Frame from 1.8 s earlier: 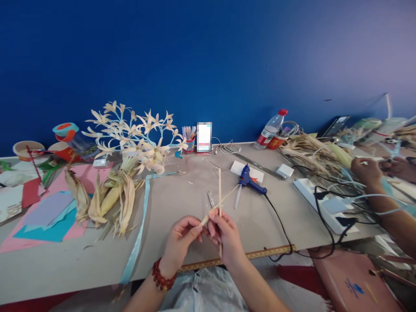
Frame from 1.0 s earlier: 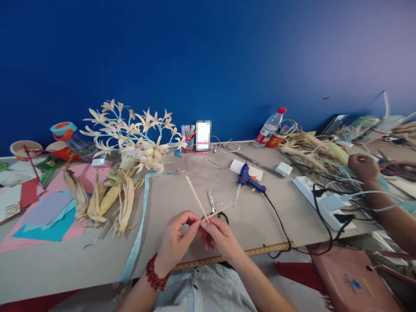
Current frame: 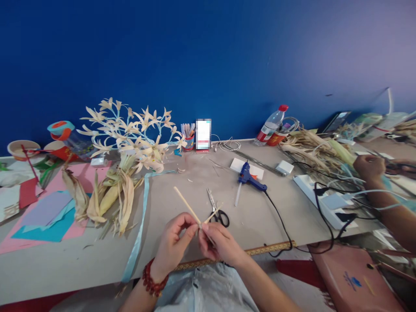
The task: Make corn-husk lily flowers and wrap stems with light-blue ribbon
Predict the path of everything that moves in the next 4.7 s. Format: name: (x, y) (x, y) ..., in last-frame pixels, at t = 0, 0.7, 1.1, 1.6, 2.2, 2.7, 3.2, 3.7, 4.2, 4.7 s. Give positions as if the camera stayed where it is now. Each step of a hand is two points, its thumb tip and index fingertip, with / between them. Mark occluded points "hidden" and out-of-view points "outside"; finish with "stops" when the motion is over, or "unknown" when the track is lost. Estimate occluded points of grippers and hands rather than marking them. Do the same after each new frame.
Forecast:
thin wooden stick: (198, 221) (204, 223) (211, 224) (206, 216) (197, 220) (207, 222) (222, 223) (199, 220) (201, 222) (198, 226)
left hand: (196, 224)/(196, 231) (192, 225)/(192, 233) (189, 223)/(188, 231) (190, 221)/(190, 225) (191, 223)/(193, 228) (191, 224)/(192, 230) (191, 223)/(191, 230) (193, 222)/(195, 224) (194, 224)/(196, 230) (193, 227)/(195, 234)
right hand: (201, 222)/(206, 249) (208, 222)/(212, 250) (216, 224)/(223, 252) (209, 224)/(209, 242) (199, 223)/(205, 249) (209, 221)/(216, 249) (227, 219)/(235, 249) (201, 226)/(199, 234) (201, 221)/(204, 239) (201, 224)/(202, 242)

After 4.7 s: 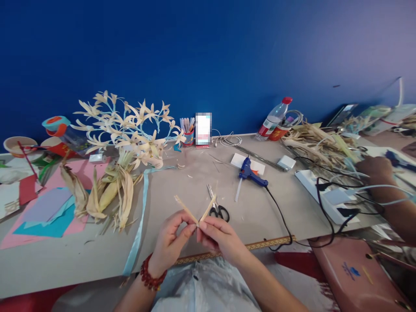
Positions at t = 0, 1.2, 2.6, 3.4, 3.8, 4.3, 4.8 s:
thin wooden stick: (198, 223) (197, 227) (202, 225) (204, 217) (204, 210) (202, 216) (204, 211)
narrow corn-husk strip: (205, 214) (201, 220) (200, 226) (203, 215) (204, 213) stops
left hand: (192, 224)/(195, 230) (191, 229)/(194, 233) (189, 222)/(191, 225) (189, 220)/(189, 225) (193, 223)/(194, 226) (196, 221)/(199, 220) (192, 217)/(195, 221)
right hand: (201, 221)/(202, 239) (200, 225)/(202, 244) (204, 222)/(205, 242) (203, 219)/(200, 228) (197, 218)/(200, 225) (198, 223)/(199, 228) (200, 217)/(201, 223)

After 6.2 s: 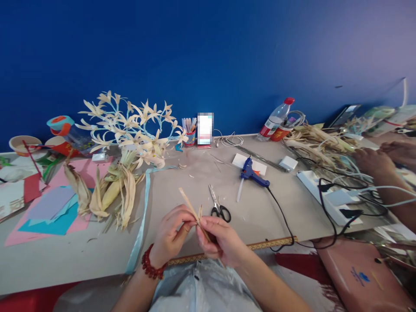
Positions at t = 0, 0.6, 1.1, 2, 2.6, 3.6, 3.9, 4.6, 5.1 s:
thin wooden stick: (200, 222) (206, 214) (206, 209) (205, 211) (201, 209) (203, 203) (204, 205) (204, 209) (217, 209)
narrow corn-husk strip: (200, 218) (205, 214) (208, 211) (204, 213) (206, 208) (204, 207) (201, 208) (200, 211) (203, 214)
left hand: (192, 221)/(196, 224) (193, 218)/(195, 222) (194, 217)/(193, 225) (196, 217)/(197, 222) (198, 213)/(198, 217) (193, 209)/(194, 214) (193, 210)/(192, 216) (191, 212)/(190, 219) (188, 224)/(199, 223)
right hand: (201, 218)/(204, 237) (205, 219)/(201, 231) (203, 211)/(204, 227) (201, 217)/(205, 227) (200, 211)/(203, 228) (201, 205)/(205, 221) (199, 205)/(205, 224) (205, 204)/(207, 225) (208, 210)/(210, 214)

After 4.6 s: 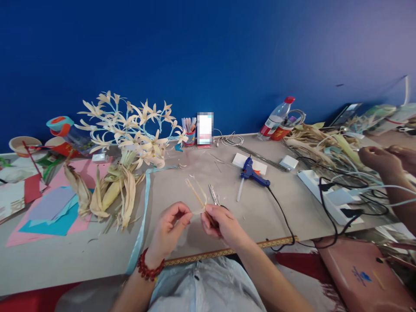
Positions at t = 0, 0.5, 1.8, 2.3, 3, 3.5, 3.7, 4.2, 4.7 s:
thin wooden stick: (204, 209) (217, 209) (214, 212) (217, 215) stops
narrow corn-husk strip: (200, 211) (202, 214) (212, 219) (213, 220) (207, 215) (207, 215) (207, 215) (208, 213) (210, 216)
left hand: (191, 213)/(190, 219) (188, 224)/(198, 223) (194, 214)/(197, 218) (186, 213)/(190, 209) (187, 214)/(192, 211) (188, 211)/(190, 220) (192, 217)/(199, 211) (187, 211)/(194, 209) (195, 211)/(199, 221)
right hand: (204, 205)/(207, 225) (208, 210)/(210, 214) (201, 215)/(202, 219) (203, 214)/(204, 220) (204, 214)/(205, 219) stops

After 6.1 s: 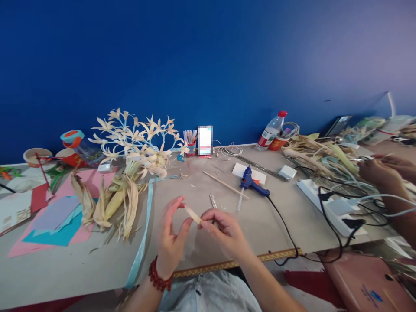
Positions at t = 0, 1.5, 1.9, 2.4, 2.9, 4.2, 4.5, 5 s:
narrow corn-husk strip: (194, 216) (195, 221) (198, 220) (200, 218) (197, 218) (195, 223) (195, 225) (197, 231)
left hand: (186, 218)/(186, 206) (184, 222)/(189, 225) (194, 220)/(197, 224) (196, 219)/(199, 223) (188, 218)/(190, 223) (179, 223)/(182, 214) (188, 224)/(190, 222) (193, 228)/(196, 231)
right hand: (201, 222)/(199, 227) (207, 222)/(206, 227) (205, 221)/(205, 227) (205, 217)/(205, 222) (205, 221)/(205, 225) (201, 230)/(201, 235) (199, 227)/(196, 232) (202, 230)/(203, 236)

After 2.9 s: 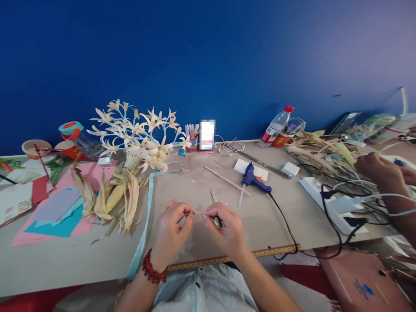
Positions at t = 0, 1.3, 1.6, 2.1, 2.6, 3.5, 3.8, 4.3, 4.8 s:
narrow corn-husk strip: (198, 213) (197, 219) (196, 221) (199, 226) (203, 231) (199, 230) (200, 232) (203, 232) (204, 228)
left hand: (190, 214)/(192, 218) (180, 218)/(184, 209) (189, 220)/(192, 217) (195, 224)/(198, 227) (199, 229)/(197, 236) (195, 226)/(196, 234) (198, 227)/(195, 233) (194, 228)/(191, 233) (194, 224)/(191, 231)
right hand: (207, 217)/(207, 221) (203, 226)/(203, 231) (201, 223)/(198, 228) (203, 226)/(204, 232) (203, 230)/(206, 232) (204, 225)/(207, 229) (203, 234)/(205, 235) (210, 223)/(207, 226) (215, 220)/(217, 225)

